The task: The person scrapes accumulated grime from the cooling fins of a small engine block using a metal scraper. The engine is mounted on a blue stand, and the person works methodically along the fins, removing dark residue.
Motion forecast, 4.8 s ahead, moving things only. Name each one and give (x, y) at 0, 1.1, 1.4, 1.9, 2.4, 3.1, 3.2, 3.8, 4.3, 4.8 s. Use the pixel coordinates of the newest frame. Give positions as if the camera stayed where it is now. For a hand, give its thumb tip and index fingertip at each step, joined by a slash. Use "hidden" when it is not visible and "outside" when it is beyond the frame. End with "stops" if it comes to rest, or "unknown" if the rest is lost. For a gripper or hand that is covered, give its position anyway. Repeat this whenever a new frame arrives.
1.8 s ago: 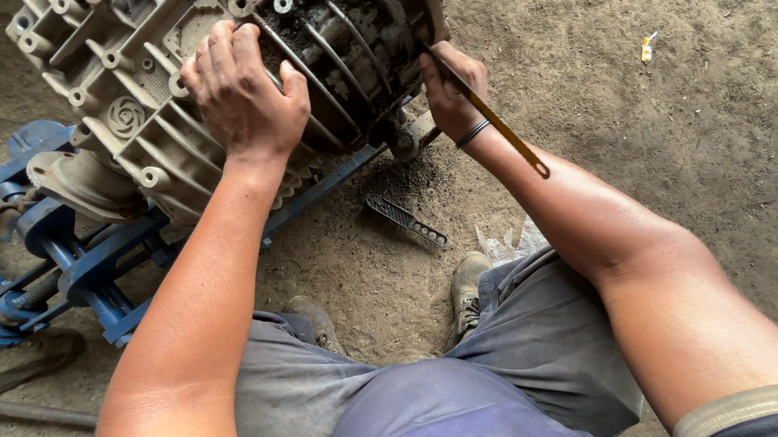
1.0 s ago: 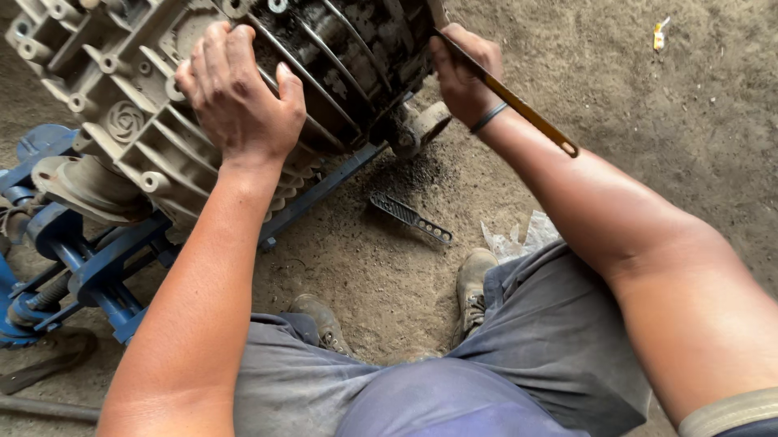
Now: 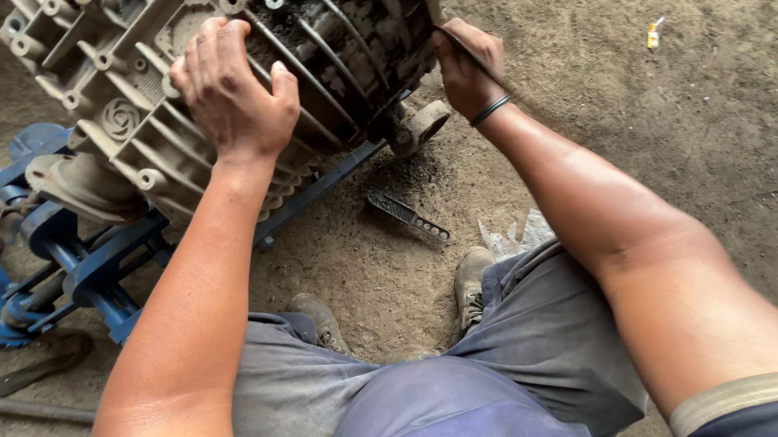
yellow and black hacksaw blade scraper: (489, 75) (474, 96) (486, 90) (499, 68) (500, 40) (379, 113) (384, 123) (470, 113) (436, 128) (434, 127)
left hand: (258, 74)/(245, 37) (255, 78)/(242, 35) (253, 79)/(239, 34) (254, 79)/(238, 34) (270, 70)/(257, 38) (355, 107)/(352, 119) (363, 114)/(357, 124) (366, 124)/(363, 127) (286, 83)/(260, 37) (289, 81)/(238, 21)
right hand: (432, 36)/(432, 53) (424, 36)/(426, 58) (423, 36)/(427, 55) (417, 45)/(428, 61) (408, 74)/(404, 105) (383, 138)/(400, 122) (388, 124)/(402, 99) (434, 79)/(436, 95) (419, 75)/(421, 87) (417, 71)/(420, 68)

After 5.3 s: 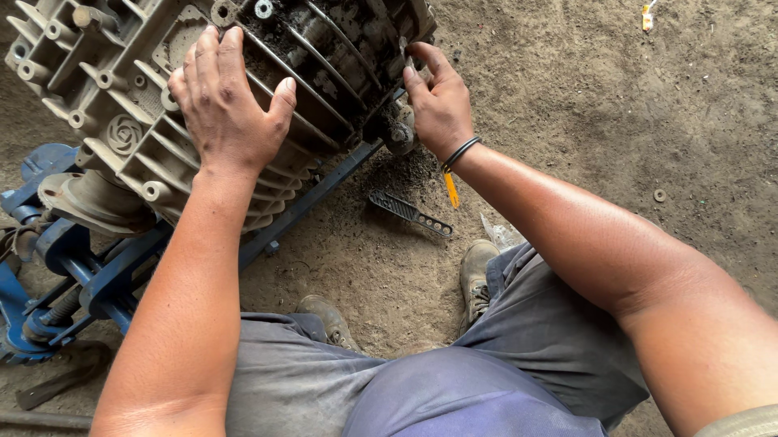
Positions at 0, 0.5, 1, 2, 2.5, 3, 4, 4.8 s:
yellow and black hacksaw blade scraper: (429, 121) (428, 127) (417, 127) (429, 129) (422, 125) (426, 125) (434, 120) (445, 119)
left hand: (283, 86)/(230, 32) (281, 85)/(230, 34) (277, 83)/(238, 39) (265, 87)/(232, 35) (256, 89)/(232, 42) (257, 88)/(232, 39) (258, 88)/(232, 42) (264, 84)/(233, 41)
right hand: (405, 70)/(410, 45) (405, 67)/(407, 50) (402, 62)/(405, 49) (405, 67)/(407, 57) (403, 61)/(404, 52) (405, 57)/(404, 49) (407, 57)/(407, 52) (418, 54)/(421, 43)

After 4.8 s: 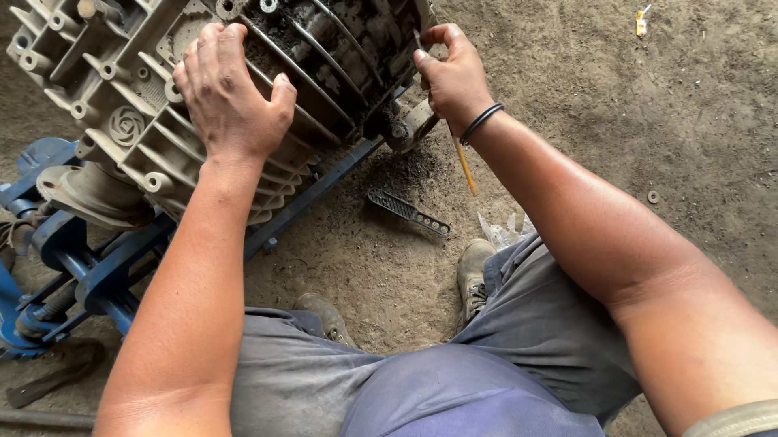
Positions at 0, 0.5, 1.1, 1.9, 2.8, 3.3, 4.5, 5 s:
yellow and black hacksaw blade scraper: (447, 117) (442, 95) (459, 95) (491, 77) (473, 54) (468, 76) (429, 93) hidden
right hand: (421, 52)/(424, 42) (460, 24)/(444, 36) (450, 18)/(448, 30) outside/(448, 22) (453, 10)/(449, 39) (458, 11)/(450, 33) (423, 73)/(423, 20) (426, 63)/(419, 28)

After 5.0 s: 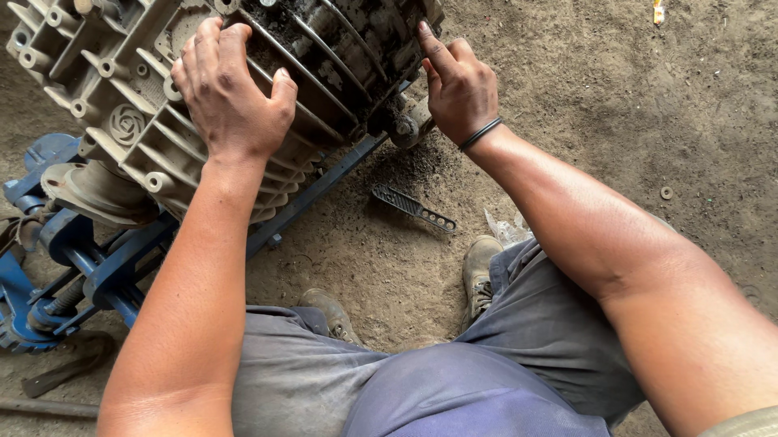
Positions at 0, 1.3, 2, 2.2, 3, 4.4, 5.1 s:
right hand: (429, 60)/(423, 24) (426, 50)/(420, 15) (432, 56)/(425, 26) (430, 54)/(423, 24) (431, 53)/(419, 26) (430, 47)/(422, 20) (425, 35)/(428, 19)

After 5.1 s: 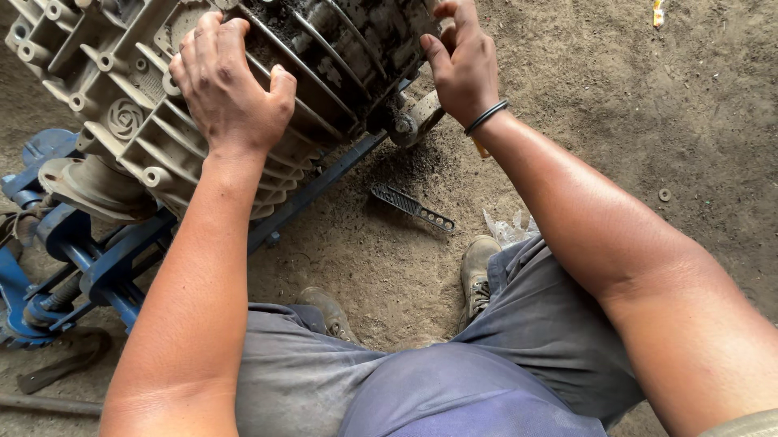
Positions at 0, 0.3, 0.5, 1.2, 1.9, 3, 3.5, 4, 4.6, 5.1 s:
yellow and black hacksaw blade scraper: (457, 87) (437, 88) (454, 74) (450, 83) (430, 103) (383, 108) (401, 100) (403, 100) (409, 104) (411, 106)
right hand: (427, 34)/(429, 18) (421, 34)/(426, 55) (425, 32)/(432, 51) (426, 37)/(429, 58) (411, 30)/(407, 58) (406, 23)/(390, 50) (420, 18)/(403, 43) (417, 21)/(400, 47) (420, 16)/(404, 46) (414, 18)/(402, 53)

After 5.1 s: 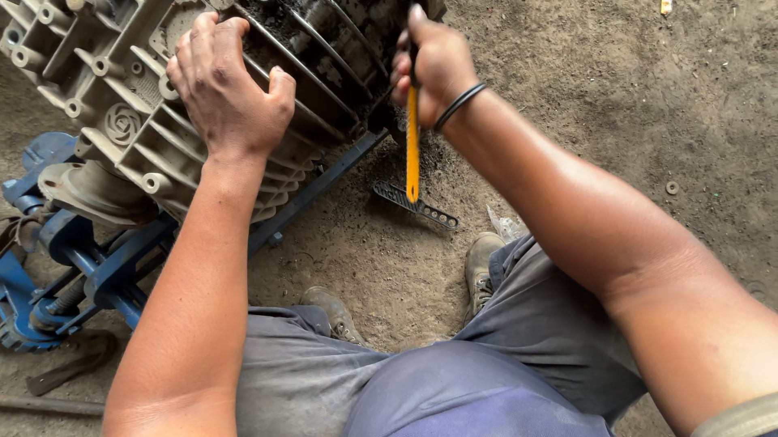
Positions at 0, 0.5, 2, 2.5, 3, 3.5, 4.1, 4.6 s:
yellow and black hacksaw blade scraper: (412, 103) (430, 98) (441, 90) (462, 36) (461, 36) (459, 35) hidden hidden
right hand: (415, 12)/(402, 49) (421, 20)/(409, 47) (414, 8)/(413, 39) (428, 10)/(442, 39) (429, 6)/(427, 16) (420, 4)/(429, 22) stops

